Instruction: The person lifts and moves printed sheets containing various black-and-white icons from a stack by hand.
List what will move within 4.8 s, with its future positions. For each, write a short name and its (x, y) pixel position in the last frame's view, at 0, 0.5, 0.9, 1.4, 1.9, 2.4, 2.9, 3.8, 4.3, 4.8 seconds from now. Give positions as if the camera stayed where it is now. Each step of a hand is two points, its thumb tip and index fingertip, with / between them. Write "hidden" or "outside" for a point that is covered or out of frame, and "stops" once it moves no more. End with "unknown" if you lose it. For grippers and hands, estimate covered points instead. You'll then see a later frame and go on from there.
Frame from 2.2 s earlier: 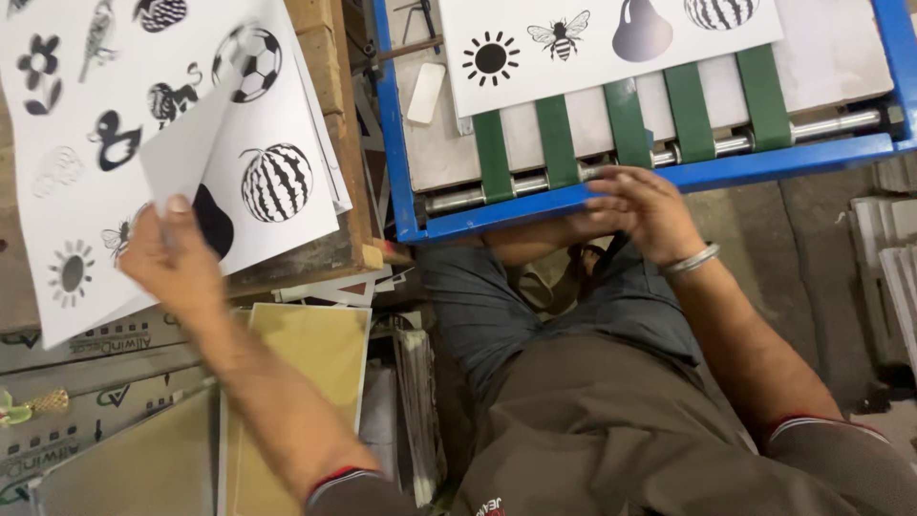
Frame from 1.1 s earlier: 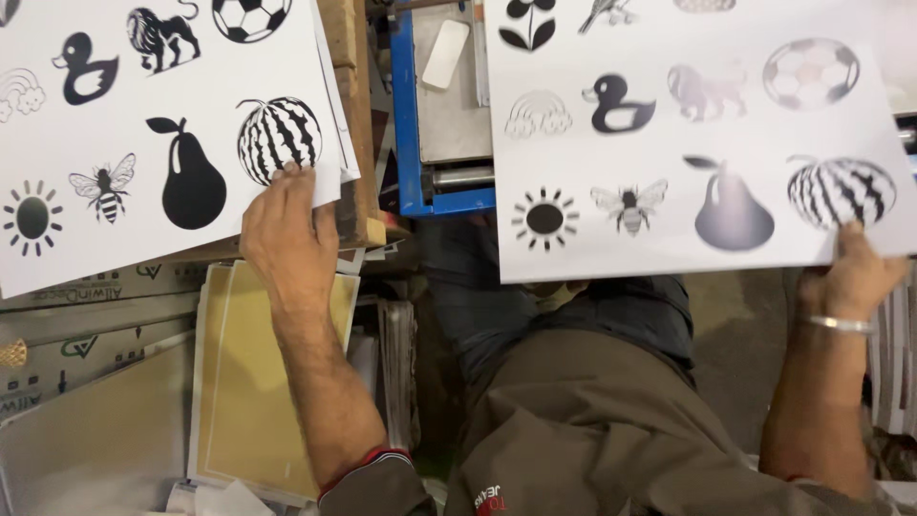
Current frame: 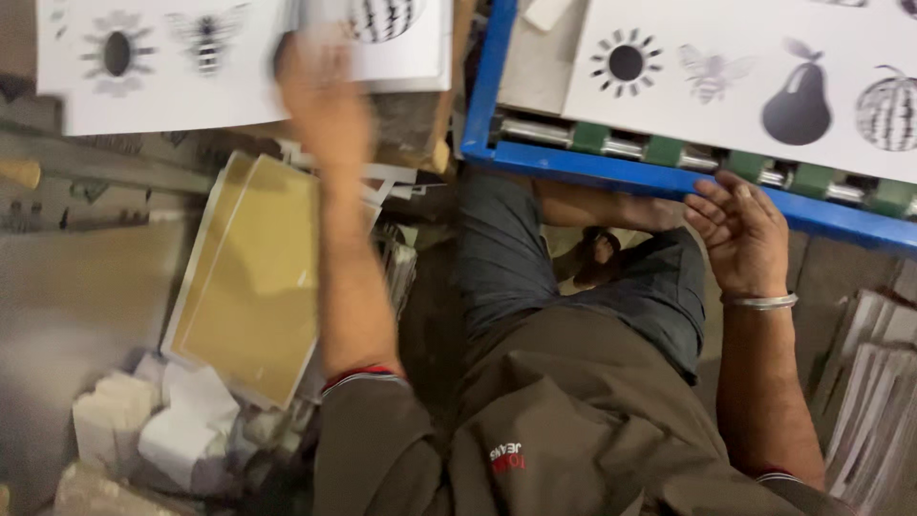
white sheet printed with black icons: (236, 43) (581, 91) (733, 88) (769, 149) (823, 118) (867, 48) (867, 48) hidden hidden hidden
white sheet printed with black icons: hidden (204, 70) (204, 70) (232, 9) outside outside (431, 28) (801, 104) (760, 161) (772, 98)
left hand: (352, 49)/(343, 16) (526, 155)/(497, 77) unknown
right hand: (744, 184)/(719, 172) (771, 130)/(775, 89) (891, 199)/(880, 159) (862, 326)/(893, 298) (876, 287)/(911, 262) (801, 208)/(779, 202) (665, 184)/(641, 152) outside (875, 340)/(905, 318) (867, 218)/(865, 205)

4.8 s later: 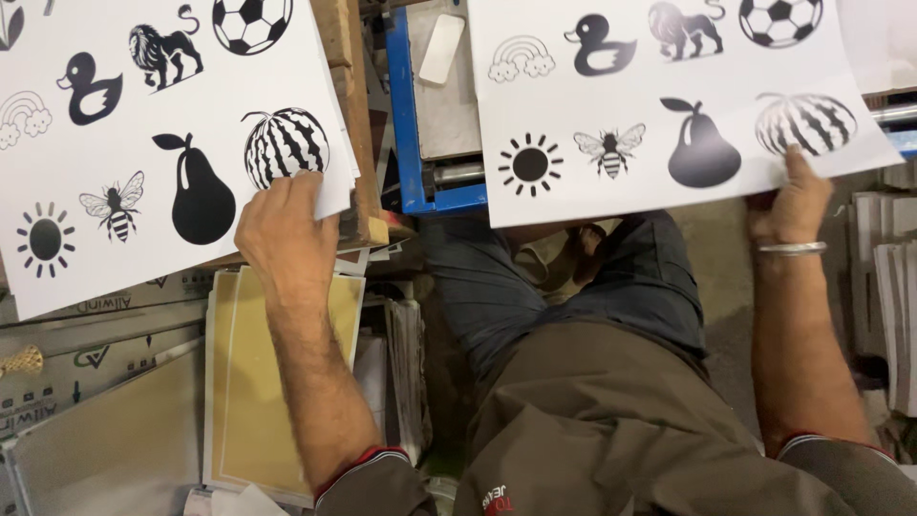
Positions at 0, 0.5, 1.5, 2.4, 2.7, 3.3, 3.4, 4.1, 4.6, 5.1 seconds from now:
white sheet printed with black icons: (666, 72) (651, 51) hidden hidden hidden hidden hidden hidden hidden hidden
white sheet printed with black icons: (150, 100) (174, 122) (695, 66) (677, 59) (666, 32) outside outside hidden hidden hidden
white sheet printed with black icons: hidden (32, 236) (166, 122) (158, 105) (164, 142) (390, 123) (417, 108) (685, 51) (675, 76) (685, 56)
white sheet printed with black icons: hidden hidden hidden hidden hidden (99, 200) (99, 200) (143, 137) (147, 95) (147, 95)
left hand: (332, 205)/(317, 180) (317, 185)/(300, 153) (320, 171)/(314, 162) (334, 170)/(316, 153) (332, 173)/(316, 148) (584, 189)/(560, 138) (564, 203)/(530, 148) (320, 165)/(308, 159) (299, 175)/(288, 157) (304, 171)/(289, 145)
right hand: (793, 150)/(788, 138) (664, 171)/(641, 159) (883, 135)/(886, 116) (866, 154)/(883, 124) (793, 130)/(774, 121) (593, 145)/(570, 121) (611, 119)/(595, 95) (857, 127)/(855, 105) (834, 207)/(859, 173) (823, 159)/(842, 130)

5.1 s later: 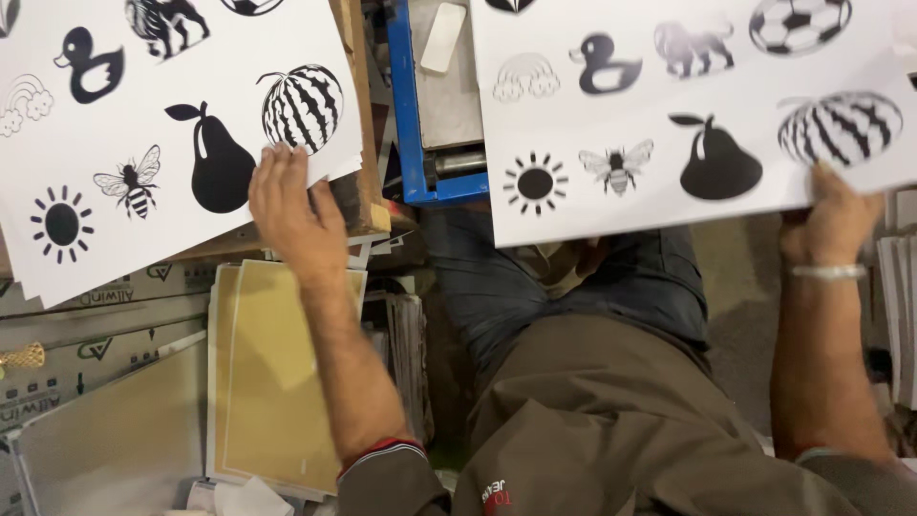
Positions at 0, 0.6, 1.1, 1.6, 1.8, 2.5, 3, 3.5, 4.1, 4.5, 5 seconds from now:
white sheet printed with black icons: (673, 72) (727, 21) (727, 21) hidden hidden hidden hidden hidden hidden hidden hidden
white sheet printed with black icons: (150, 93) (153, 65) (409, 76) (682, 57) (688, 75) (676, 118) (622, 63) (622, 63) hidden hidden hidden
white sheet printed with black icons: hidden hidden (103, 85) (158, 118) (159, 116) (163, 105) (180, 173) (249, 177) (635, 72) (674, 73) (667, 118)
white sheet printed with black icons: hidden hidden hidden hidden hidden hidden hidden (165, 187) (165, 187) (165, 187) (154, 129)
left hand: (305, 175)/(291, 149) (267, 150)/(265, 149) (539, 237)/(521, 185) (311, 151)/(305, 141) (318, 160)/(307, 159) (335, 201)/(318, 184) (339, 199)/(322, 168) (419, 165)/(403, 136) (328, 217)/(304, 182) (344, 208)/(311, 179) (311, 216)/(298, 195)
right hand: (817, 167)/(835, 139) (675, 173)/(656, 167) (591, 159)/(584, 130) (832, 119)/(834, 78) (848, 154)/(839, 117) (815, 221)/(838, 190) (758, 152)/(740, 145) (617, 174)/(586, 159) (804, 98)/(804, 64) (837, 146)/(829, 113) (843, 249)/(848, 224)

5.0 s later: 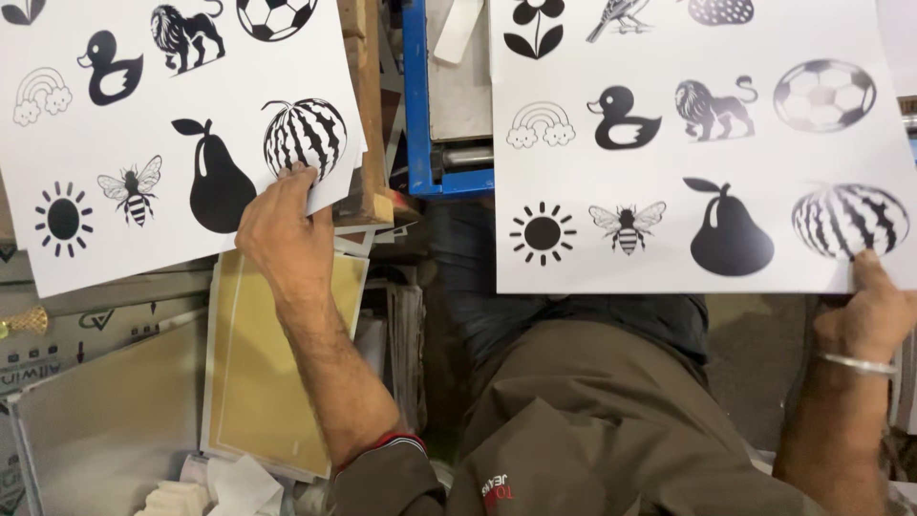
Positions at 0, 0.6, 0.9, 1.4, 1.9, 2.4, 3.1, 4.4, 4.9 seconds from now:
white sheet printed with black icons: (688, 112) (682, 52) (673, 44) (673, 44) hidden hidden hidden hidden hidden
white sheet printed with black icons: (165, 93) (115, 164) (155, 185) (520, 110) (680, 61) (710, 127) (692, 61) hidden hidden
white sheet printed with black icons: hidden (287, 139) (287, 139) (287, 139) (148, 190) (168, 120) (168, 128) (689, 60) (701, 77)
left hand: (320, 195)/(308, 171) (226, 182)/(215, 155) (298, 161)/(294, 141) (482, 190)/(447, 136) (302, 149)/(288, 123) (327, 157)/(306, 139) (316, 160)/(303, 135) unknown
right hand: (862, 254)/(870, 228) (777, 145)/(756, 140) (653, 177)/(629, 168) (705, 118)/(724, 67) (825, 130)/(830, 95) (861, 275)/(878, 251) (818, 153)/(803, 137) (855, 165)/(846, 131) (874, 212)/(863, 182)

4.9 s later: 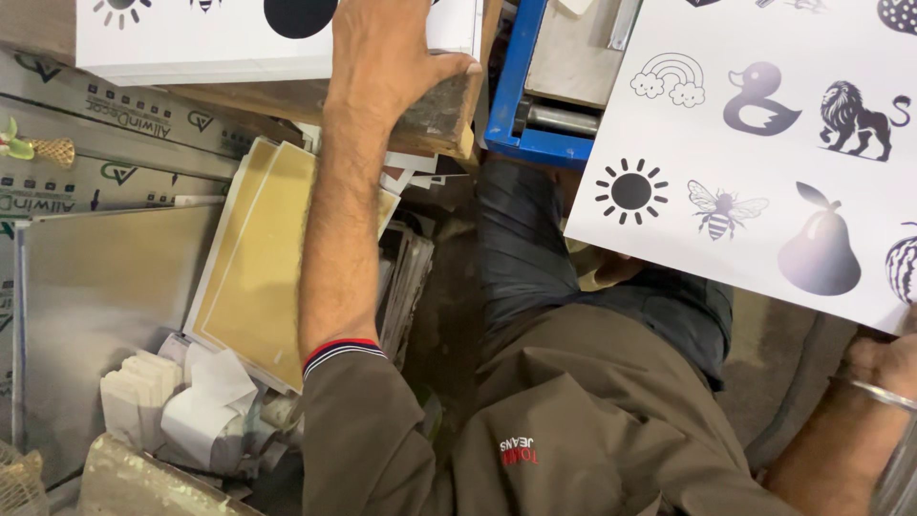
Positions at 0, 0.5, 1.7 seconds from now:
white sheet printed with black icons: (788, 122) (779, 137) (802, 30)
white sheet printed with black icons: (244, 26) (244, 26) (304, 36)
right hand: (901, 298)/(901, 268) (896, 326)/(894, 297) (747, 182)/(724, 162)

